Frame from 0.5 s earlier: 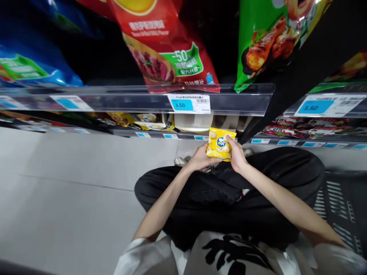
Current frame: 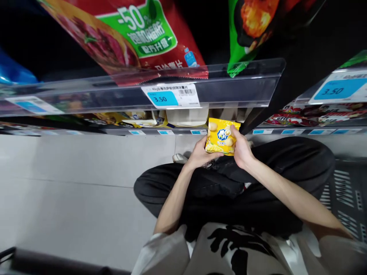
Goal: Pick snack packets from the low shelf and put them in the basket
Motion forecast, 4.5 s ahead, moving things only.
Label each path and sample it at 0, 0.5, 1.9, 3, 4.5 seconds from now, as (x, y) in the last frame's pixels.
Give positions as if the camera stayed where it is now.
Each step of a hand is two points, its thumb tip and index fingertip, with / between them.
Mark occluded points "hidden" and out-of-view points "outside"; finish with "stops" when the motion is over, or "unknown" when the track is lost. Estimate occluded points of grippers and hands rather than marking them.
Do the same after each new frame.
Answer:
left hand: (224, 155)/(217, 138) (223, 154)/(214, 137) (223, 150)/(221, 141) (203, 137)/(205, 129) (204, 137)/(208, 132)

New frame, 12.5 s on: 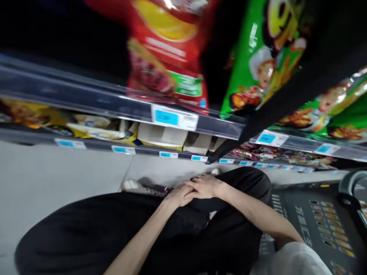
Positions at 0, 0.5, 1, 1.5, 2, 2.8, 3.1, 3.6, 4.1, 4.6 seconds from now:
left hand: (194, 194)/(197, 189) (188, 188)/(188, 189) stops
right hand: (185, 198)/(185, 183) (193, 199)/(194, 187) (192, 195)/(192, 186) stops

